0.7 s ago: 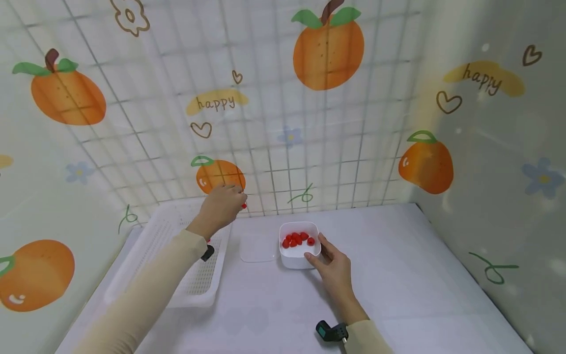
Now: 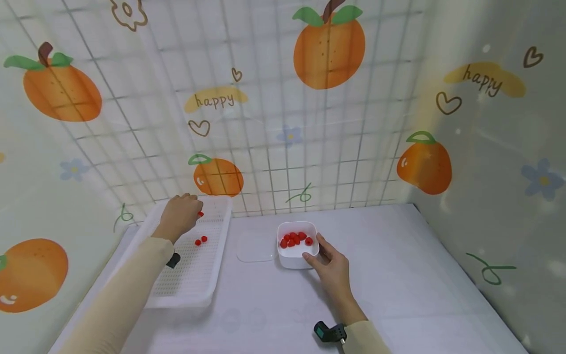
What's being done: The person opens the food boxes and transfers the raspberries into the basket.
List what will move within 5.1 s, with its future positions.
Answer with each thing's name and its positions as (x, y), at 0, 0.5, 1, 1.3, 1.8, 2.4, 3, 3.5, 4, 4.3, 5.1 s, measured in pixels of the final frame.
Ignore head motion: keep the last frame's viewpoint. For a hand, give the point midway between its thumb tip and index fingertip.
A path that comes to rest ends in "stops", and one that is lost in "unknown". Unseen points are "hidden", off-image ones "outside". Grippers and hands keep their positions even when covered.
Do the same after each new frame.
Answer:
red raspberry: (201, 213) (193, 226) (193, 236) (193, 239) stops
left hand: (218, 214) (210, 224) (209, 232) (211, 233) (211, 235) (212, 227) (230, 209) (260, 203) (289, 210) (303, 218) (321, 237)

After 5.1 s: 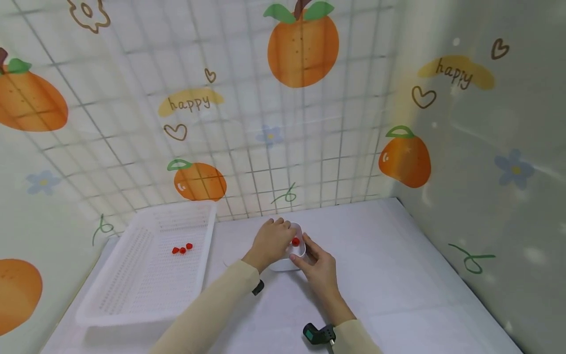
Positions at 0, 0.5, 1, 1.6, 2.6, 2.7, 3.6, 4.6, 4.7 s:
red raspberry: (295, 241) (295, 241) (295, 242) (296, 243) (292, 239) (291, 238) (241, 203) (177, 230) (175, 233)
left hand: (307, 236) (311, 241) (311, 241) (311, 241) (308, 236) (306, 233) (258, 203) (197, 229) (195, 232)

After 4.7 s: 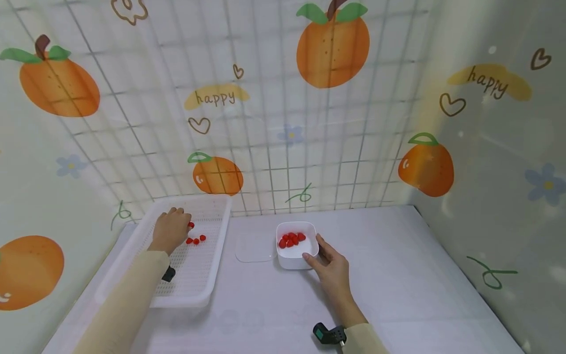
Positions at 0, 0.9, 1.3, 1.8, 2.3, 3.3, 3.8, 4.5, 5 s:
red raspberry: (191, 225) (194, 235) stops
left hand: (210, 225) (212, 234) (214, 235) (214, 233) (215, 223) (259, 204) (289, 212) (310, 230) (312, 237)

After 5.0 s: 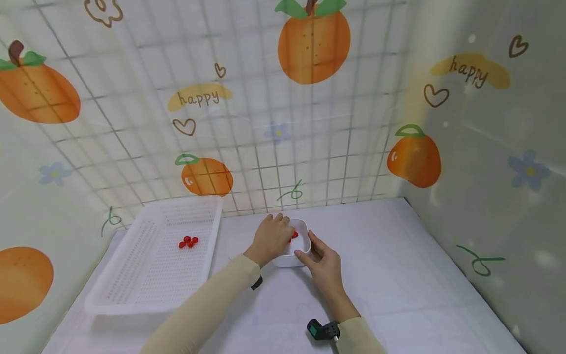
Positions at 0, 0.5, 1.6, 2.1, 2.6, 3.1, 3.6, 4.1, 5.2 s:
red raspberry: hidden hidden hidden hidden (288, 228) (261, 215) (224, 202) (196, 209) (182, 241)
left hand: (304, 234) (305, 235) (307, 238) (307, 237) (300, 221) (277, 211) (244, 202) (217, 210) (202, 238)

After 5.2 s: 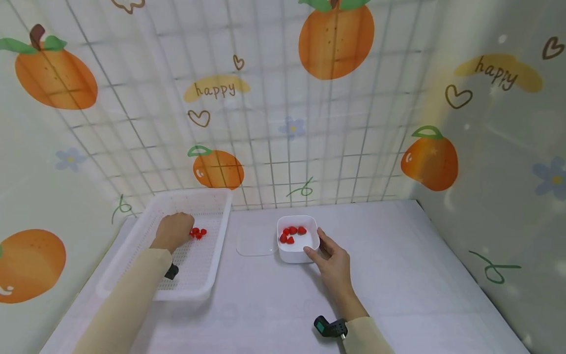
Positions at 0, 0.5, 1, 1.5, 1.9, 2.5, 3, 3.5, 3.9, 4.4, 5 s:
left hand: (211, 231) (212, 232) (212, 231) (217, 219) (228, 207) (248, 199) (273, 201) (297, 213) (307, 225) (313, 235) (315, 234)

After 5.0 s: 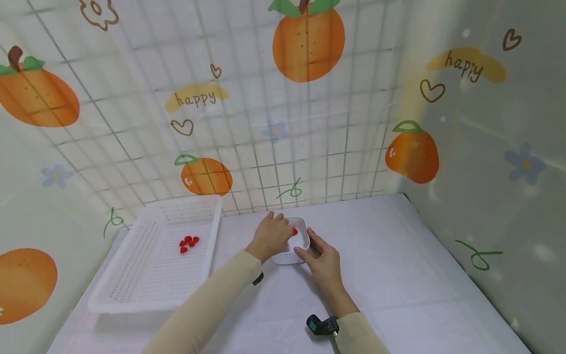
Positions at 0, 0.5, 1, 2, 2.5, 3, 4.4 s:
red raspberry: hidden hidden hidden (253, 204) (203, 203) (180, 221) (176, 246)
left hand: (305, 234) (304, 236) (304, 234) (265, 203) (220, 203) (199, 220) (195, 238)

